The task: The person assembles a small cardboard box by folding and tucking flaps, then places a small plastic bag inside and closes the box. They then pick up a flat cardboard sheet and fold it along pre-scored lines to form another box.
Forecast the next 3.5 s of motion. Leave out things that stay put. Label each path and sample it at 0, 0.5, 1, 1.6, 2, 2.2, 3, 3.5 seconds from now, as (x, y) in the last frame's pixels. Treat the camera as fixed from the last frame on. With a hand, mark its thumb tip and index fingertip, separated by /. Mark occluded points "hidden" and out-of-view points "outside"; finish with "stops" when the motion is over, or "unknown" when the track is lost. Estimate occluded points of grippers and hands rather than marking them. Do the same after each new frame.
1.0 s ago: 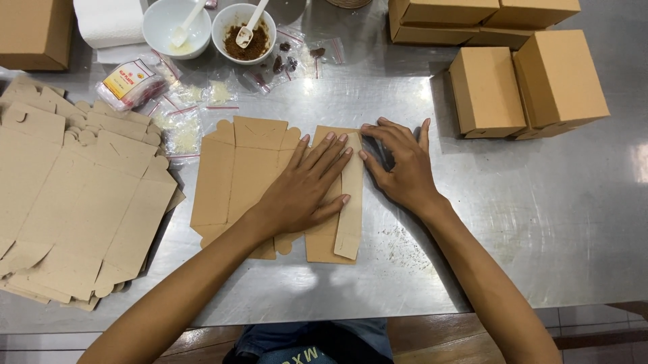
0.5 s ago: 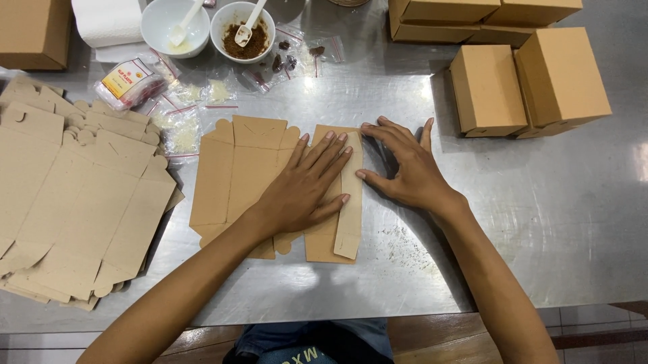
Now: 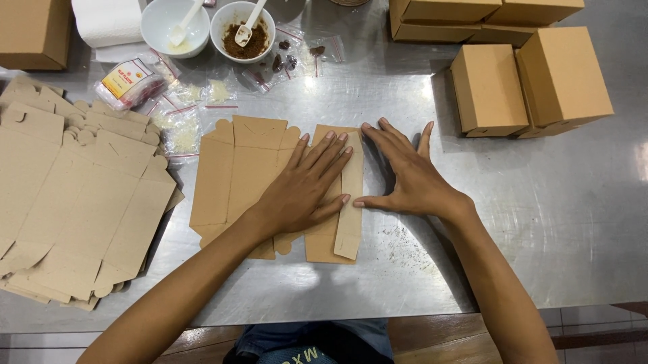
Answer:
left hand: (348, 198)/(352, 153) (348, 198)/(353, 152) (349, 198)/(353, 153) (348, 199)/(353, 153) (349, 199)/(351, 155) (349, 199)/(352, 154) (336, 182)/(337, 128) (336, 180)/(334, 125)
right hand: (357, 207)/(361, 130) (350, 240)/(356, 133) (354, 202)/(358, 131) (362, 164)/(363, 127) (358, 176)/(363, 128) (356, 194)/(363, 129) (367, 231)/(341, 197) (376, 215)/(372, 212)

